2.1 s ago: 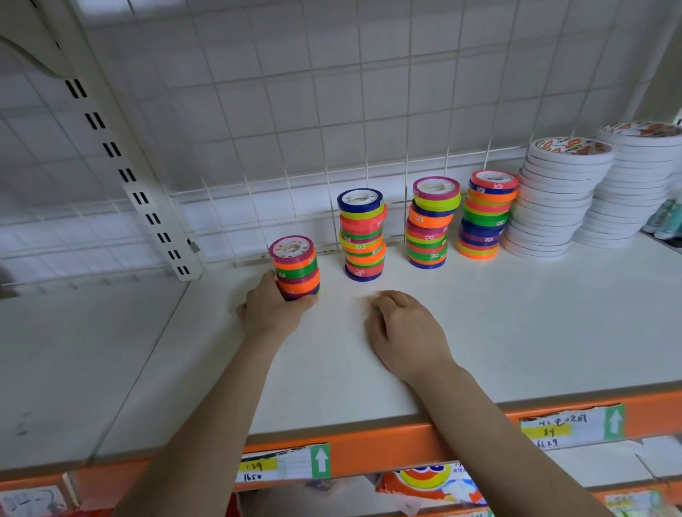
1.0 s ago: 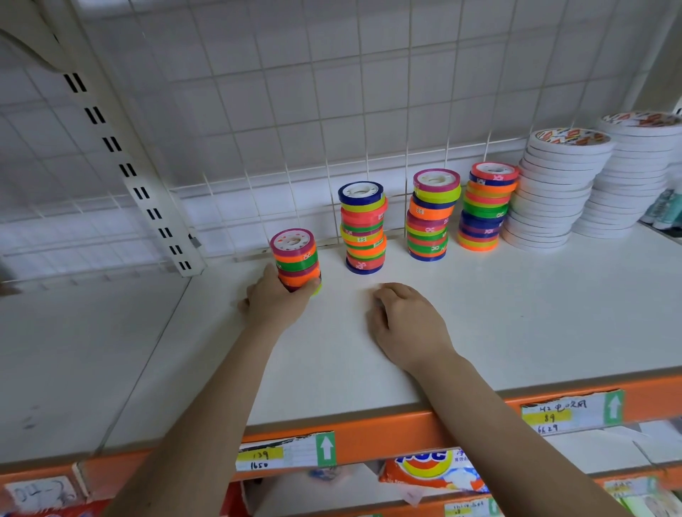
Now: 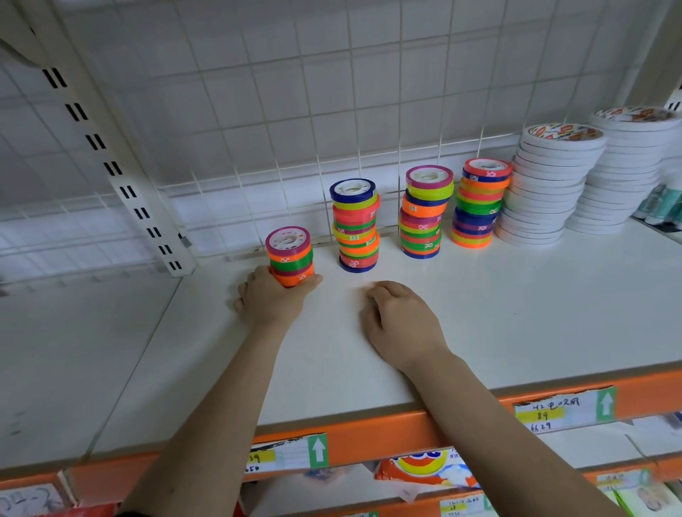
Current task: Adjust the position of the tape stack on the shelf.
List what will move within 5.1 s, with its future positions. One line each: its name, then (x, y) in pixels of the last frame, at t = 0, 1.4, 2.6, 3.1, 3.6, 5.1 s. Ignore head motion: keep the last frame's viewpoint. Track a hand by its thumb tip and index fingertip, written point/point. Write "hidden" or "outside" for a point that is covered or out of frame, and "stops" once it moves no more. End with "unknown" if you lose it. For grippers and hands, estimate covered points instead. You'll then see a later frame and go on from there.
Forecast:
left hand: (316, 273)/(278, 271) (317, 286)/(282, 280) (320, 267)/(295, 247) (324, 261)/(297, 243) (321, 267)/(292, 247) (320, 273)/(283, 255)

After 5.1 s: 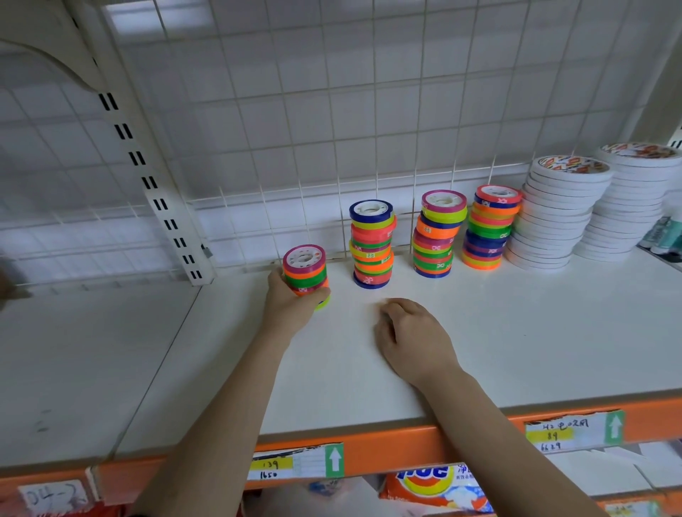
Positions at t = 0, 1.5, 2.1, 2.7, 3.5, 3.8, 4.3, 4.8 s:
left hand: (336, 288)/(300, 269) (334, 301)/(291, 277) (332, 302)/(295, 293) (338, 290)/(309, 263) (333, 263)/(298, 249) (330, 259)/(301, 251) (334, 285)/(296, 258) (335, 302)/(311, 285)

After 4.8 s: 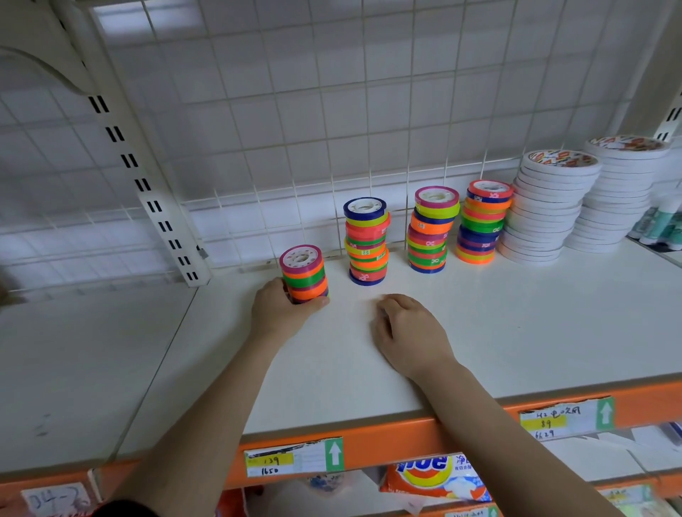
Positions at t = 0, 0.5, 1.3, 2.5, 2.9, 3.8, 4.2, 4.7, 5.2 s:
short colorful tape stack with magenta top: (305, 276) (302, 281) (304, 284) (303, 283) (277, 284) (230, 284) stops
left hand: (332, 300)/(307, 284) (321, 311)/(302, 276) (327, 312)/(298, 277) (330, 307)/(300, 294) (297, 304)/(266, 291) (251, 306)/(226, 300) (237, 304)/(211, 296) (261, 308)/(203, 300) (394, 278)/(338, 265)
right hand: (377, 312)/(377, 298) (379, 312)/(378, 299) (377, 312)/(377, 301) (376, 313)/(377, 297) (376, 314)/(376, 299) (335, 322)/(336, 308) (334, 323)/(335, 306) (343, 323)/(346, 312) (451, 296)/(451, 295)

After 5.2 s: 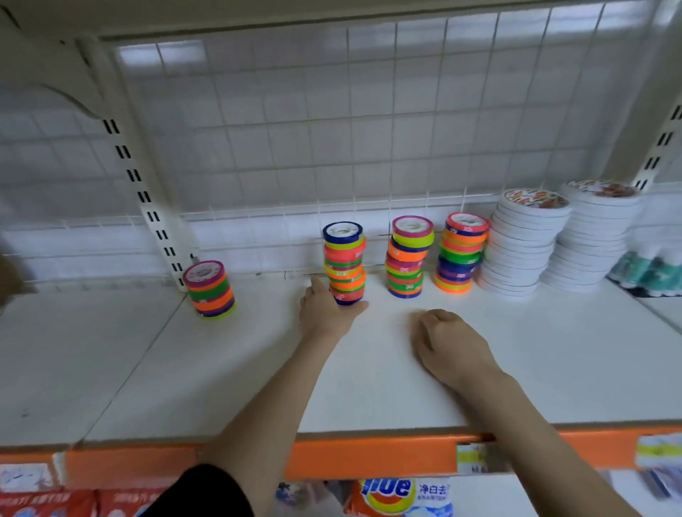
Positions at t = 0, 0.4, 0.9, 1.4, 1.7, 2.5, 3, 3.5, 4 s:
tall colorful tape stack with blue top: (345, 264) (345, 260) (337, 270) (335, 267) (332, 271) stops
left hand: (367, 300)/(318, 283) (371, 288)/(323, 280) (357, 306)/(332, 288) (362, 301)/(336, 292) (355, 310)/(320, 284) (354, 300)/(332, 289) (361, 297)/(345, 299) (372, 286)/(332, 284) (356, 316)/(327, 293)

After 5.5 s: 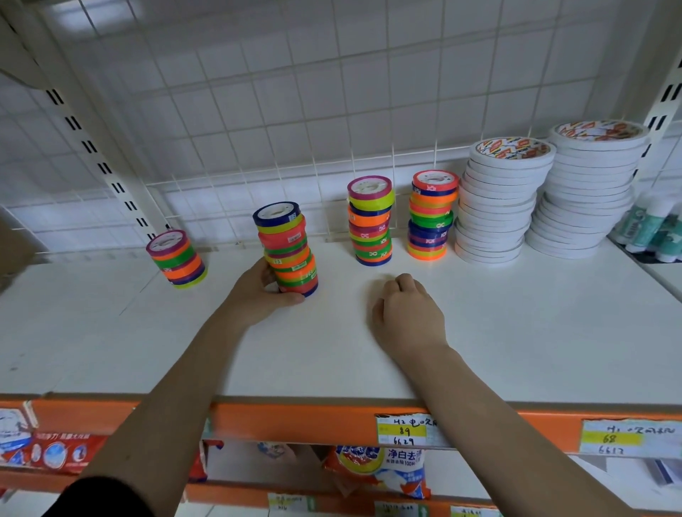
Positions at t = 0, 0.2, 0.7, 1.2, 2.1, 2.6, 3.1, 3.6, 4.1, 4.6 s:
tall colorful tape stack with blue top: (287, 250) (276, 253) (273, 255) (273, 255) (262, 259) (266, 253) (280, 251) (274, 250) stops
left hand: (303, 299)/(291, 259) (301, 296)/(281, 263) (294, 298)/(282, 273) (295, 301)/(286, 279) (282, 302)/(261, 297) (287, 291)/(273, 301) (290, 292)/(275, 297) (294, 282)/(277, 274) (295, 282)/(268, 284) (298, 276)/(283, 258)
right hand: (381, 292)/(386, 283) (380, 294)/(387, 286) (379, 293)/(387, 284) (381, 293)/(388, 283) (381, 293)/(387, 281) (360, 288)/(371, 276) (334, 291)/(349, 290) (332, 290)/(348, 290) (333, 290)/(349, 280) (334, 292)/(349, 281)

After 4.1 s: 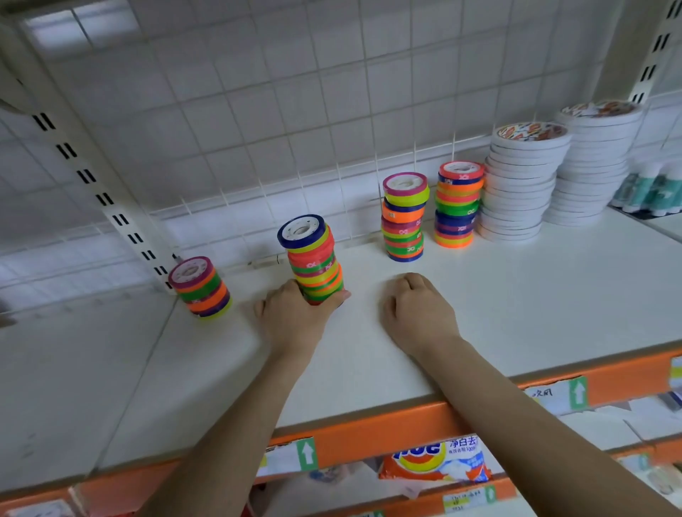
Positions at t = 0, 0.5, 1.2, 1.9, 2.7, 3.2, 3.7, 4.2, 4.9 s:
left hand: (349, 289)/(311, 297) (346, 283)/(323, 267) (352, 273)/(326, 262) (340, 296)/(307, 280) (358, 301)/(337, 287) (348, 292)/(320, 268) (350, 283)/(313, 252) (351, 280)/(316, 252) (348, 271)/(314, 242)

